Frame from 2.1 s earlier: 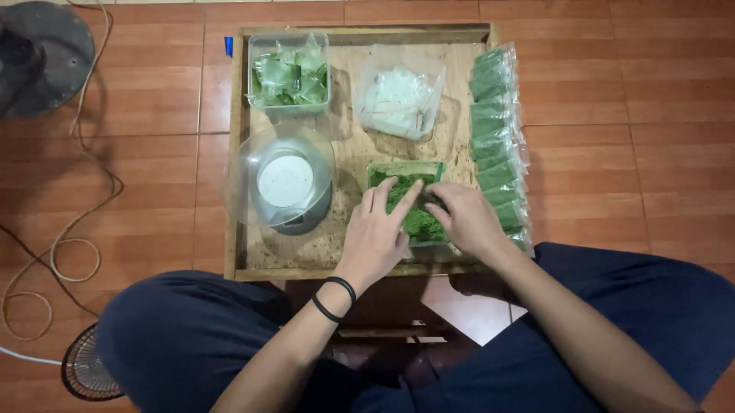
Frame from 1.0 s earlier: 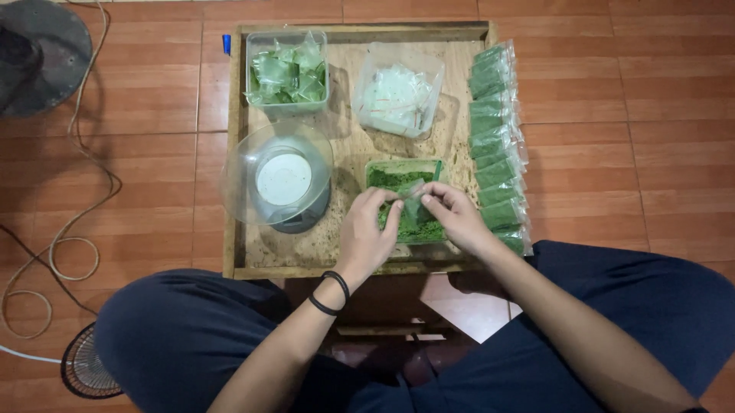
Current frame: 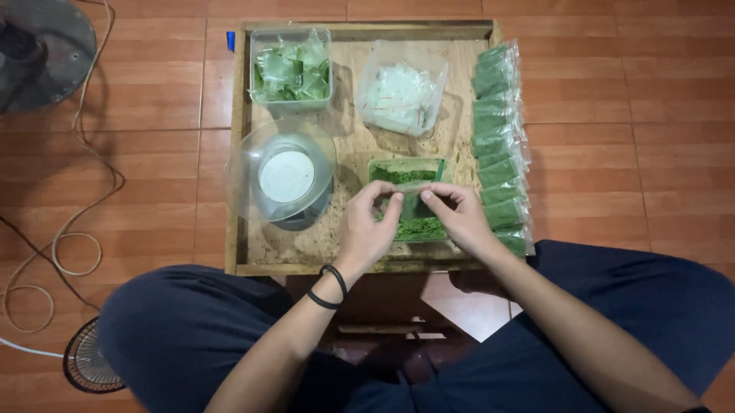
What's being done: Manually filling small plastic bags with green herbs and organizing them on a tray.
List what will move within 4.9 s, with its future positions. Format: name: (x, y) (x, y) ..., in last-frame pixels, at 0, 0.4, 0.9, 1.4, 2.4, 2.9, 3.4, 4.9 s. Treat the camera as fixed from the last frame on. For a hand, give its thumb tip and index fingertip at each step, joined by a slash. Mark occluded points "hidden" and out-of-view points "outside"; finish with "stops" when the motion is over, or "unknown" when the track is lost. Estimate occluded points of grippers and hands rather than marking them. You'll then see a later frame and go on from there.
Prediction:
left hand: (399, 200)/(401, 196) (409, 202)/(404, 203) (413, 208)/(403, 207) (418, 214)/(404, 212) (416, 213)/(406, 203) (410, 210)/(403, 207) (411, 209)/(402, 206) (399, 223)/(418, 171)
right hand: (420, 194)/(412, 193) (413, 205)/(411, 196) (412, 208)/(419, 183) (417, 209)/(424, 185) (417, 202)/(428, 200) (416, 206)/(424, 201) (414, 208)/(419, 200) (428, 210)/(422, 202)

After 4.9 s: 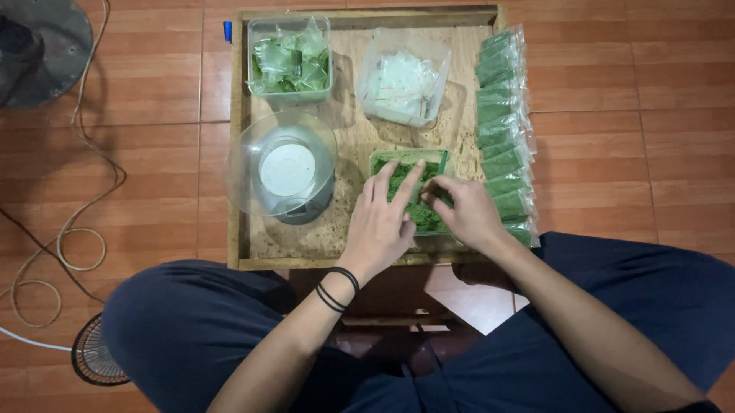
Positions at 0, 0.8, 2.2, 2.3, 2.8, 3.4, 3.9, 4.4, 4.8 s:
small plastic bag filled with green herbs: (420, 209) (420, 207) (422, 192) (422, 194) (418, 194) (416, 196) (416, 195) (416, 195) (420, 181)
left hand: (401, 215)/(421, 162) (409, 214)/(418, 168) (406, 196)/(404, 195) (407, 196)/(404, 193) (402, 190)/(399, 186) (402, 191)/(404, 190) (404, 190)/(403, 186) (422, 205)/(405, 196) (420, 202)/(403, 199)
right hand: (431, 202)/(425, 194) (431, 197)/(426, 185) (431, 185)/(421, 178) (434, 184)/(422, 177) (432, 186)/(419, 183) (426, 186)/(415, 184) (425, 185)/(417, 180) (426, 183)/(419, 175) (423, 192)/(430, 193)

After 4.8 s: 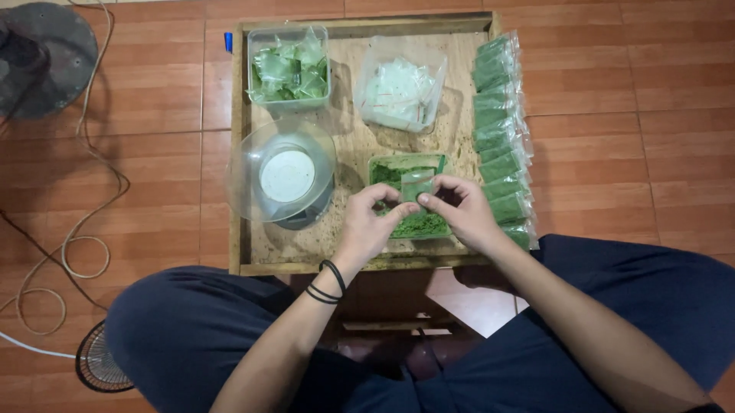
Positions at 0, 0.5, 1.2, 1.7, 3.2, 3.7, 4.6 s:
small plastic bag filled with green herbs: (418, 187) (421, 190) (416, 199) (417, 199) (420, 196) (421, 200) (416, 206)
left hand: (418, 208)/(401, 205) (418, 215)/(400, 218) (423, 219)/(414, 212) (427, 223)/(419, 218) (415, 206)/(409, 198) (417, 207)/(410, 199) (414, 217)/(409, 207)
right hand: (422, 197)/(428, 199) (419, 199)/(430, 199) (407, 205)/(425, 208) (415, 208)/(417, 195) (420, 200)/(422, 186) (417, 201)/(418, 190) (419, 209)/(414, 198)

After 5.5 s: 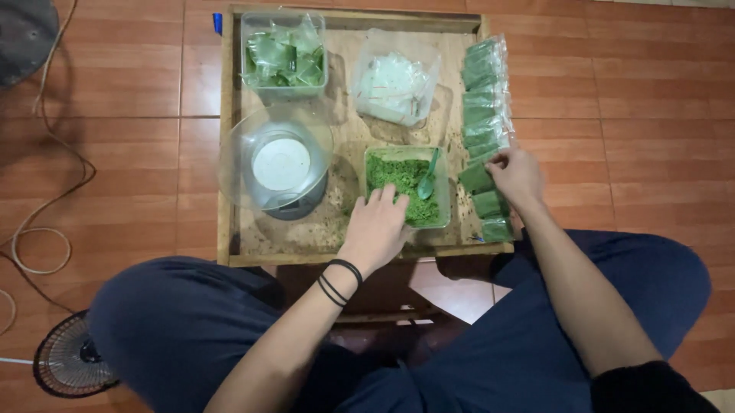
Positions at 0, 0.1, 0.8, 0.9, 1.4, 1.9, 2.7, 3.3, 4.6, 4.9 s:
left hand: (403, 229)/(403, 202) (403, 231)/(401, 203) (401, 213)/(399, 201) (404, 212)/(397, 209) (410, 211)/(397, 213) (404, 206)/(402, 197) (400, 102)/(398, 86) (386, 96)/(387, 98) (422, 181)/(414, 188) (423, 181)/(417, 188)
right hand: (490, 170)/(492, 166) (494, 162)/(496, 161) (416, 206)/(429, 212) (419, 204)/(419, 188) (420, 201)/(420, 195) (430, 198)/(432, 172) (457, 236)/(436, 194) (455, 228)/(439, 185) (418, 185)/(418, 173) (421, 171)/(418, 169)

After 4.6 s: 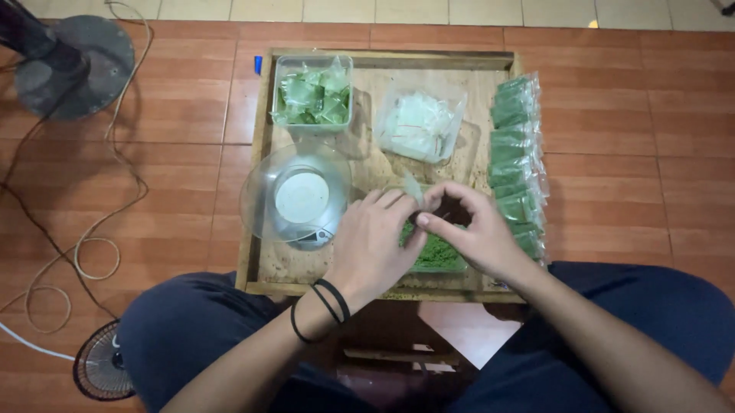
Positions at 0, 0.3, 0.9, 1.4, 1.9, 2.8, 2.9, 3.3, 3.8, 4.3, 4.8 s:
small clear plastic bag: (413, 190) (424, 193) (422, 202) (432, 191) (430, 210) (427, 207) (425, 208) (427, 193) (427, 201) (433, 209) (427, 201)
left hand: (421, 217)/(414, 223) (422, 217)/(417, 224) (410, 193)/(401, 167) (404, 183)/(410, 199) (404, 189)/(383, 183) (424, 209)/(419, 187) (430, 212)/(419, 172) (405, 214)/(400, 171) (433, 222)/(420, 181) (420, 194)/(420, 187) (428, 210)/(418, 188)
right hand: (421, 219)/(422, 207) (424, 205)/(421, 203) (447, 201)/(442, 186) (452, 188)/(451, 176) (455, 208)/(448, 188) (428, 210)/(426, 200) (433, 201)/(432, 196) (457, 190)/(458, 190) (436, 211)/(438, 204) (432, 211)/(431, 210) (430, 208)/(429, 202)

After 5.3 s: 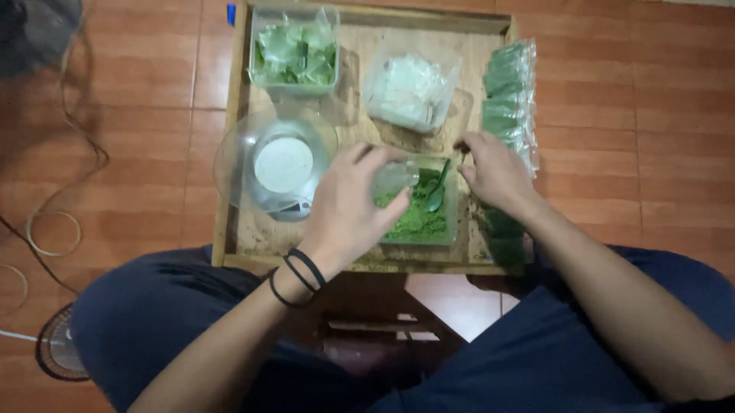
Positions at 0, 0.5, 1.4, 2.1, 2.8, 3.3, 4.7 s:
small clear plastic bag: (396, 180) (374, 171) (377, 169) (373, 168) (362, 162) (381, 209) (395, 218)
green plastic spoon: (438, 190) (410, 182) (392, 173) (393, 165) (393, 178) (410, 195) (412, 195)
left hand: (403, 190)/(400, 161) (387, 178)/(376, 153) (384, 180)/(375, 154) (379, 180)/(370, 152) (370, 173)/(361, 143) (393, 220)/(376, 202) (410, 231)/(392, 221)
right hand: (461, 167)/(463, 149) (451, 167)/(454, 155) (417, 164)/(423, 171) (436, 169)/(434, 168) (430, 179)/(425, 180) (440, 186)/(442, 183) (423, 187)/(421, 186)

